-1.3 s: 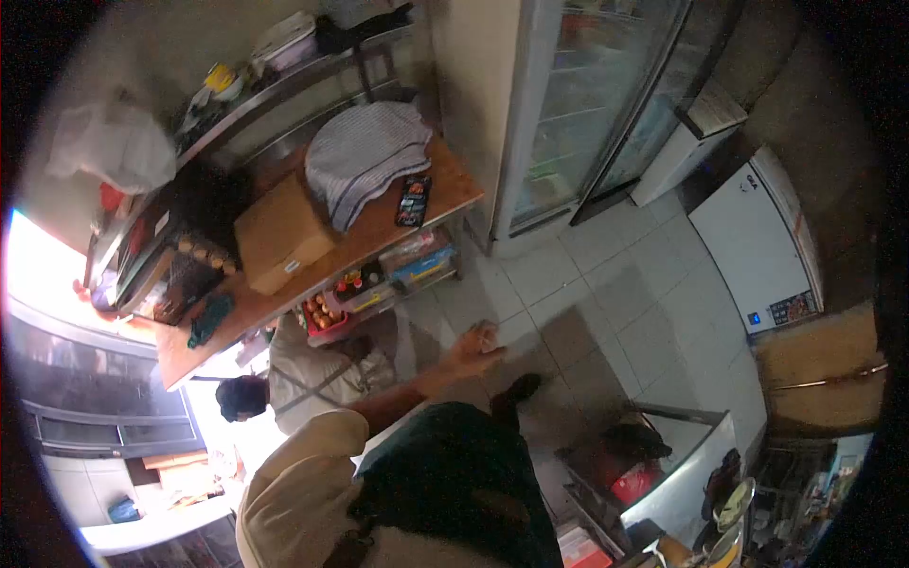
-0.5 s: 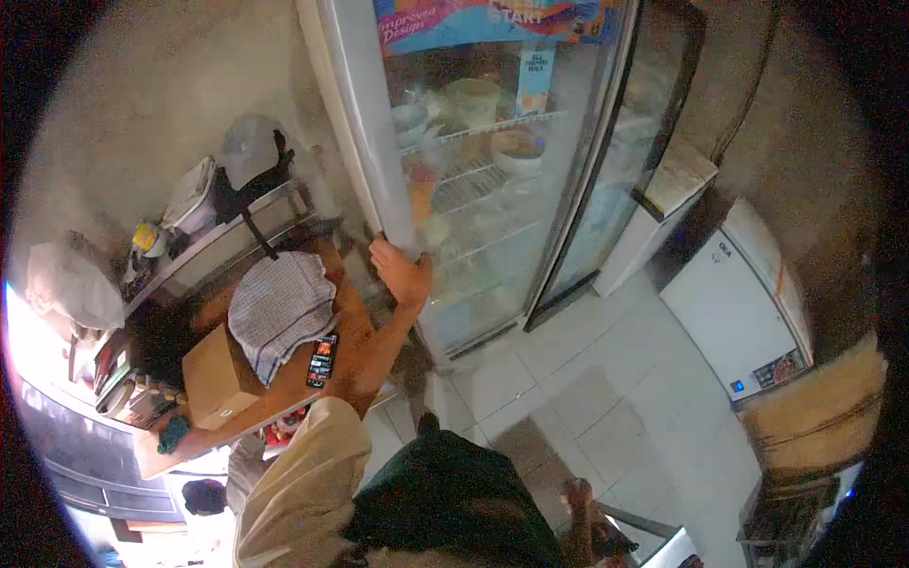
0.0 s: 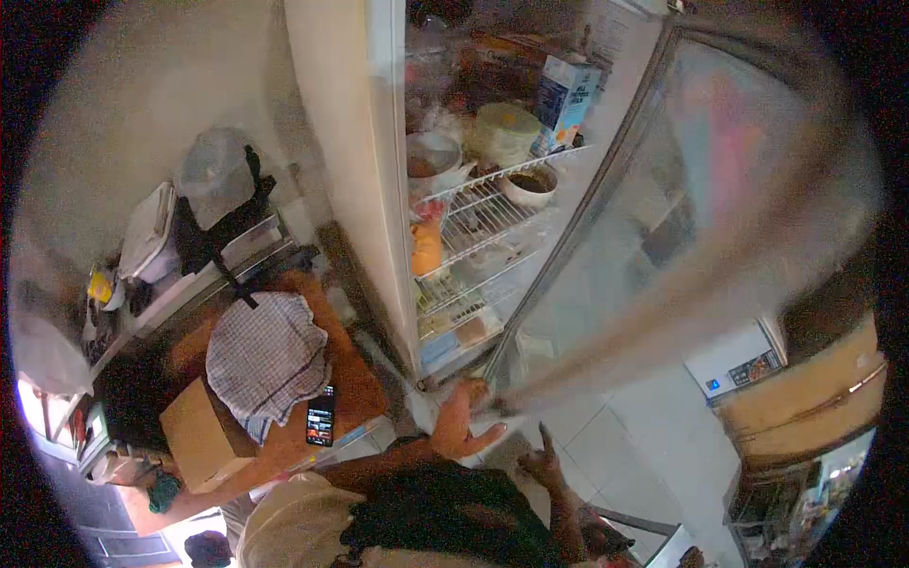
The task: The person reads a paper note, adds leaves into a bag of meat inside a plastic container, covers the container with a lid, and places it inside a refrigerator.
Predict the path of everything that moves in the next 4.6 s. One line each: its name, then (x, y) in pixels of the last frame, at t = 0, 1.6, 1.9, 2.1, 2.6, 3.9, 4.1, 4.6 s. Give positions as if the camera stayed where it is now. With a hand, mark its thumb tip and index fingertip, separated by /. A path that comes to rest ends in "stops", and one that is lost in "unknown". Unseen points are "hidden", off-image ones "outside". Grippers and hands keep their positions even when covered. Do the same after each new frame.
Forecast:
glass fridge door with pink and blue banner: (653, 241) (673, 304) (650, 264) (642, 210) (509, 218) stops
left hand: (495, 411)/(471, 376) (407, 406)/(409, 401) (438, 406)/(438, 400) (464, 417)/(467, 408) (511, 502)/(512, 495) outside unknown
right hand: (523, 458)/(540, 430) (482, 396)/(475, 391) (606, 442)/(600, 432) (595, 416)/(592, 409) (492, 557)/(491, 555) outside outside unknown

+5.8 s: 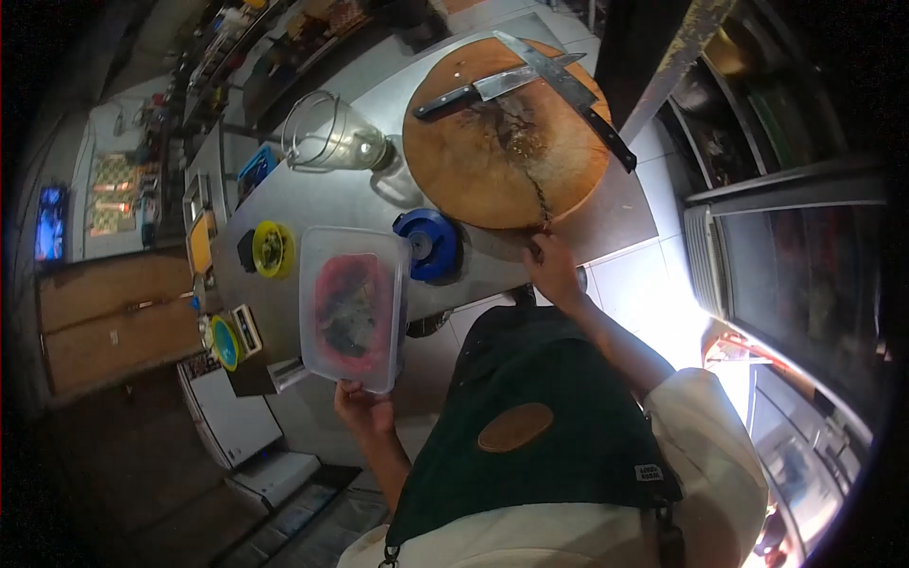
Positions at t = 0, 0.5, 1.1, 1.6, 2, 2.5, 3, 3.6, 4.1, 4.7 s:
clear lidded plastic container of meat and leaves: (352, 307) (347, 363) (313, 382) (304, 397) (302, 412) (299, 412) (300, 431) (326, 352) (441, 248) (595, 181)
left hand: (352, 377)/(349, 349) (366, 424)/(361, 401) (338, 427)/(335, 406) (332, 437)/(329, 421) (334, 448)/(331, 436) (330, 449)/(326, 436) (333, 464)/(328, 452) (326, 399)/(329, 391) (404, 320)/(395, 299) (533, 226)/(532, 207)
right hand: (531, 245)/(537, 241) (519, 244)/(528, 240) (484, 253)/(496, 241) (492, 243)/(496, 233) (500, 245)/(505, 241) (503, 251)/(510, 245) (370, 353)/(374, 343) (581, 283)/(582, 282) unknown

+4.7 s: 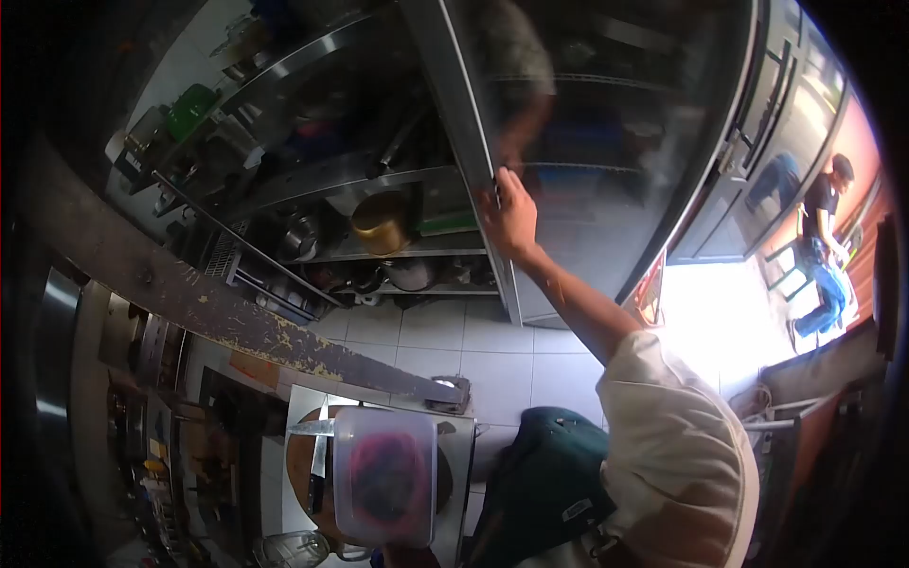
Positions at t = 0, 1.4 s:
clear lidded plastic container of meat and leaves: (384, 476) (643, 121)
glass fridge door with yellow fruit banner: (611, 142) (802, 233)
left hand: (393, 522)/(388, 511) (654, 120)/(651, 126)
right hand: (485, 189)/(499, 183) (755, 400)/(766, 388)

